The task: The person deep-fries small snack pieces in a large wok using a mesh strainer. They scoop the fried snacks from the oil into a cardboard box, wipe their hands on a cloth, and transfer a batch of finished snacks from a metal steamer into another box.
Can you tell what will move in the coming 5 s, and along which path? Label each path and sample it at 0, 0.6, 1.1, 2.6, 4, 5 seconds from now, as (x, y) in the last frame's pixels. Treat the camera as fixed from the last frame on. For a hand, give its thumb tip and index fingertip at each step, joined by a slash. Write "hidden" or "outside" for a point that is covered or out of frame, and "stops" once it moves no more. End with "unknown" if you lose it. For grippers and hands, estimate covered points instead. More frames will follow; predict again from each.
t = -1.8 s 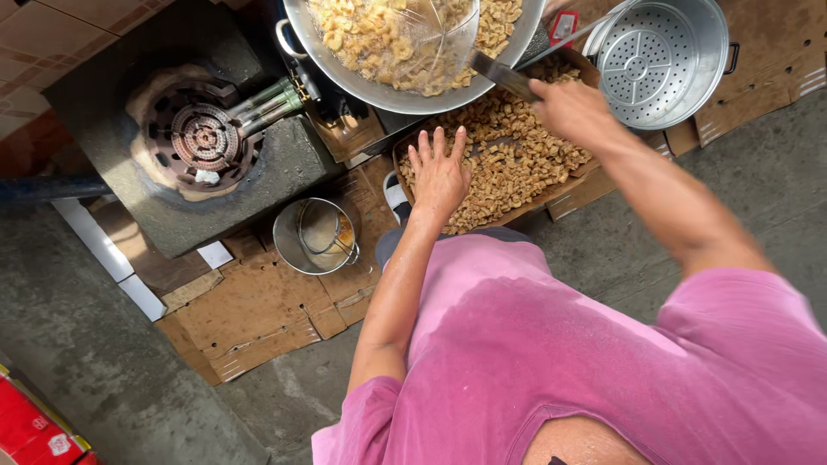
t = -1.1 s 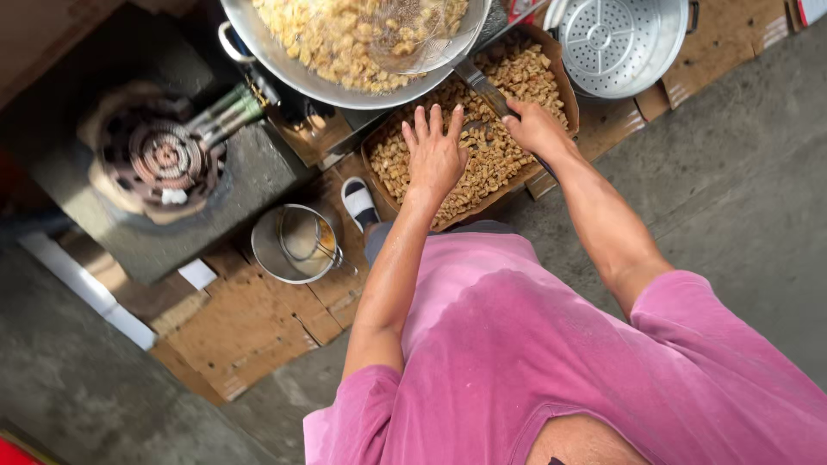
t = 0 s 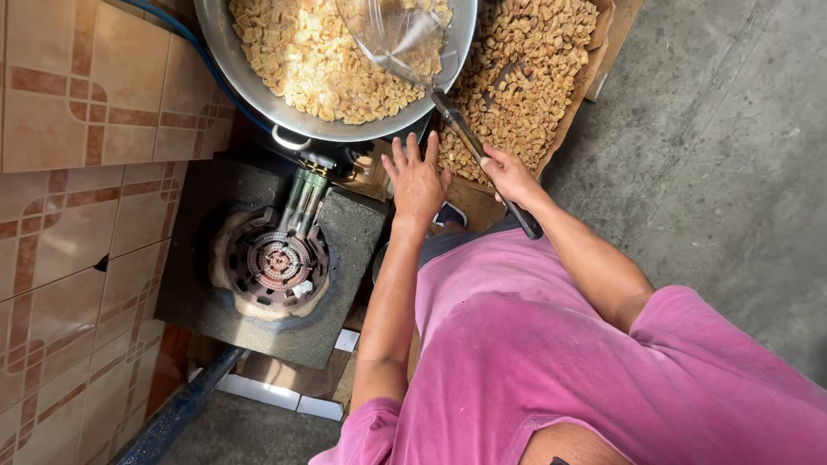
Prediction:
wire mesh strainer with dark handle: (428, 87) (407, 105) (412, 112) (463, 53) outside (420, 38)
left hand: (448, 168)/(432, 129) (444, 170)/(424, 131) (440, 164)/(419, 128) (458, 157)/(433, 125) (519, 78)/(491, 28) (424, 125)/(389, 93)
right hand: (476, 155)/(477, 141) (458, 185)/(457, 171) (460, 172)/(458, 160) (553, 82)/(545, 60) (574, 26)/(573, 0) (495, 73)/(493, 55)

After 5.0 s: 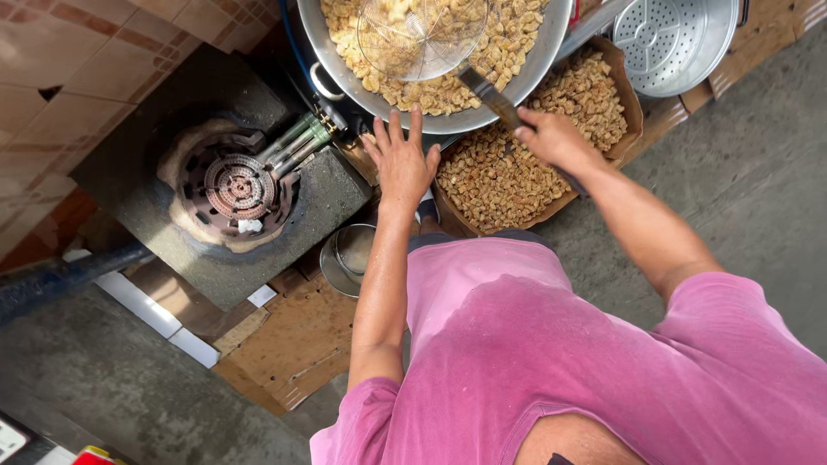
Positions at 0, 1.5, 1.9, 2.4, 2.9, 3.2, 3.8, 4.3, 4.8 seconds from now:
wire mesh strainer with dark handle: (457, 68) (537, 54) (520, 18) (452, 33) (432, 47) (457, 60) (491, 30) (515, 11) (459, 6)
left hand: (436, 151)/(414, 109) (528, 177)/(516, 132) (502, 152)/(492, 104) (467, 154)/(452, 106) (463, 152)/(446, 108) (468, 150)/(450, 106) (474, 154)/(453, 110) (508, 127)/(503, 74) (446, 122)/(438, 66)
right hand: (514, 130)/(515, 112) (579, 115)/(582, 97) (555, 102)/(559, 84) (508, 104)/(509, 86) (508, 104)/(506, 86) (525, 105)/(521, 79) (554, 79)/(552, 54) (557, 89)/(563, 71) (504, 79)/(509, 60)

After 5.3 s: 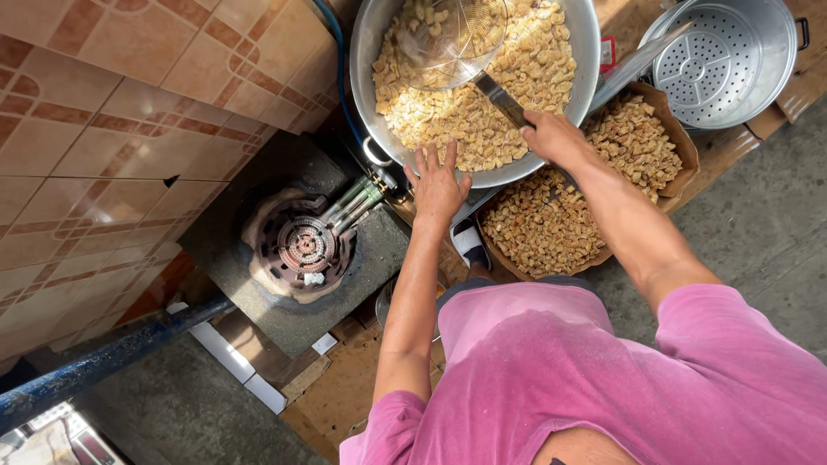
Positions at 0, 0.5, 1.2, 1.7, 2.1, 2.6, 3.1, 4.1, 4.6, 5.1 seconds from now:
wire mesh strainer with dark handle: (476, 74) (448, 97) (493, 125) (511, 120) (538, 113) (549, 81) (514, 57) (454, 70) (455, 81) (476, 94)
left hand: (468, 174)/(450, 136) (451, 175)/(429, 140) (490, 193)/(472, 157) (519, 199)/(502, 162) (537, 205)/(522, 168) (542, 198)/(533, 156) (502, 181)/(492, 139) (496, 179)/(477, 141) (505, 179)/(478, 144) (514, 172)/(479, 148)
right hand: (519, 135)/(520, 122) (496, 137)/(495, 114) (554, 168)/(551, 147) (576, 160)/(569, 141) (601, 160)/(600, 144) (589, 141)/(588, 126) (547, 123)/(553, 110) (523, 104)/(520, 89) (530, 91)/(519, 71) (554, 87)/(540, 72)

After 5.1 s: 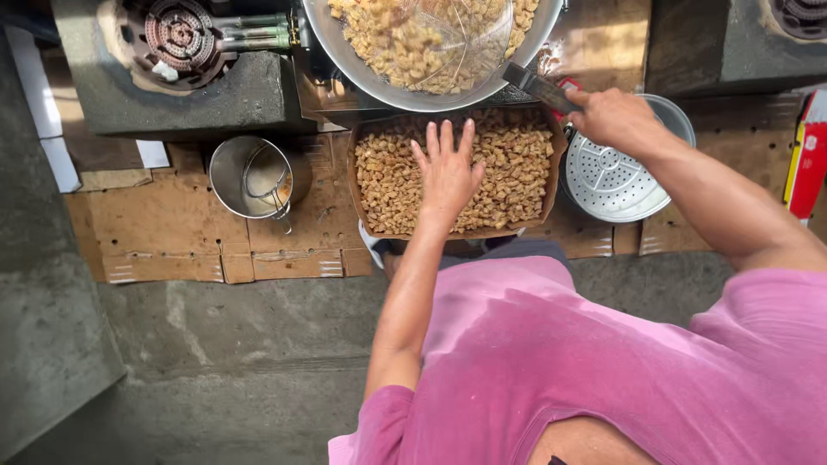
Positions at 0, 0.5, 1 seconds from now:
wire mesh strainer with dark handle: (501, 70) (492, 54) (491, 65)
left hand: (482, 166)/(469, 121) (493, 174)/(476, 132) (500, 181)/(474, 144)
right hand: (566, 118)/(565, 95) (564, 91)/(559, 68) (570, 86)/(561, 63)

